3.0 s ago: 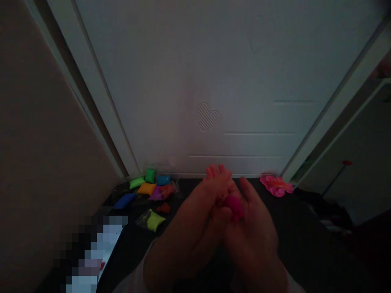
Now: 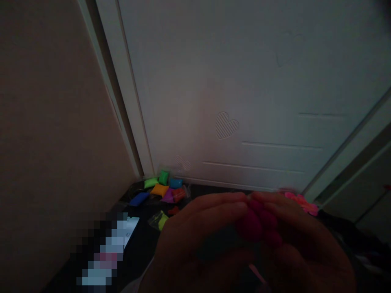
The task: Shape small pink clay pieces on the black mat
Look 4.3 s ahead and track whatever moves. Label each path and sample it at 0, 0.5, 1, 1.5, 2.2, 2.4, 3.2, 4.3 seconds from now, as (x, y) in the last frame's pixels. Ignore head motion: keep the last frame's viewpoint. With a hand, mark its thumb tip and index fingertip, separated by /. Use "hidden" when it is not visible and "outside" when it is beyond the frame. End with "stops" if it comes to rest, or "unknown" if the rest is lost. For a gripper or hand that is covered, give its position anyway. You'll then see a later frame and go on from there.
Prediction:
pink clay flower-shaped cluster: (259, 223) (263, 232) (262, 238) (214, 192) (243, 211) (245, 217) (249, 217) (248, 214)
left hand: (243, 252)/(244, 206) (246, 256)/(266, 235) (246, 261)/(256, 226) (205, 192)/(205, 176) (230, 212)/(232, 190) (234, 218)/(236, 196) (235, 220)/(235, 190) (237, 228)/(235, 196)
right hand: (277, 245)/(262, 205) (270, 247)/(267, 204) (273, 265)/(265, 214) (262, 237)/(275, 203) (239, 229)/(256, 195) (239, 236)/(254, 195) (249, 244)/(268, 209) (252, 232)/(255, 198)

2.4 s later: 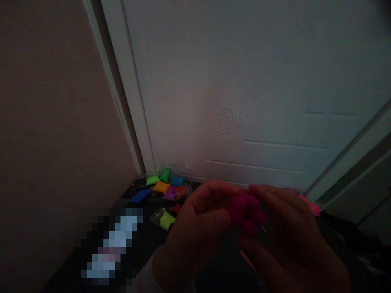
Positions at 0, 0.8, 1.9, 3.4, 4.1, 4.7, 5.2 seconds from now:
pink clay flower-shaped cluster: (247, 214) (251, 214) (250, 211) (251, 206) stops
left hand: (236, 214)/(239, 193) (237, 217)/(237, 187) (238, 225)/(238, 194) (242, 225)/(246, 195) (242, 225)/(238, 195) (227, 211)/(234, 196) (234, 215)/(242, 193)
right hand: (240, 233)/(257, 193) (250, 241)/(271, 207) (254, 230)/(257, 196) (257, 218)/(259, 209) (261, 218)/(262, 203) (259, 222)/(267, 211) (260, 218)/(261, 206)

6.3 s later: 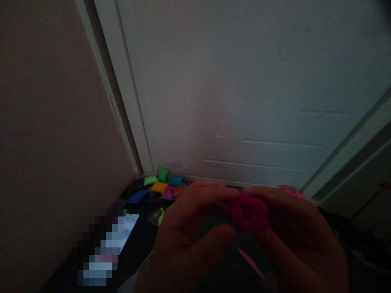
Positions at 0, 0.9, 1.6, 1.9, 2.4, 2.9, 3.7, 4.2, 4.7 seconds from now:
pink clay flower-shaped cluster: (249, 212) (245, 214) (207, 208) (200, 205) (205, 215) (197, 232) (222, 206) (222, 209) hidden
smooth pink clay lump: hidden hidden hidden hidden hidden hidden (197, 214) (201, 214) (219, 195)
left hand: (235, 231)/(239, 197) (230, 214)/(236, 199) (189, 175)/(214, 167) (181, 176)/(201, 164) (167, 177)/(194, 154) (157, 189)/(208, 168) (203, 184)/(202, 179) (197, 221)/(205, 213) (225, 208)/(222, 187)
right hand: (253, 226)/(260, 202) (246, 222)/(239, 197) (215, 219)/(203, 201) (232, 212)/(222, 189) (214, 230)/(207, 212) (209, 256)/(200, 226) (224, 206)/(219, 198) (223, 209)/(220, 199) (233, 201)/(225, 190)

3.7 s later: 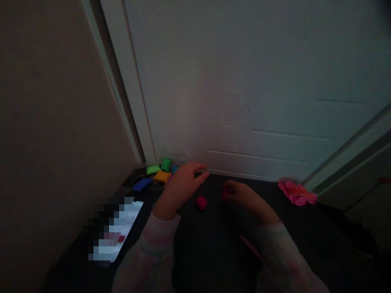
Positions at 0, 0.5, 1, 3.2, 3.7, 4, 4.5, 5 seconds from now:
smooth pink clay lump: (202, 203) (204, 202) (230, 184) (213, 177) (210, 193) hidden hidden hidden
left hand: (208, 174)/(207, 169) (200, 209)/(208, 202) (235, 197)/(231, 176) (224, 179)/(219, 171) (211, 200)/(211, 192) (207, 205)/(208, 196) (211, 161)/(227, 162) (205, 167)/(216, 165)
right hand: (227, 196)/(222, 188) (226, 199)/(223, 189) (243, 190)/(235, 179) (325, 181)/(320, 164) (277, 173)/(278, 177) (274, 166)/(266, 159) (216, 185)/(213, 180) (213, 188)/(203, 175)

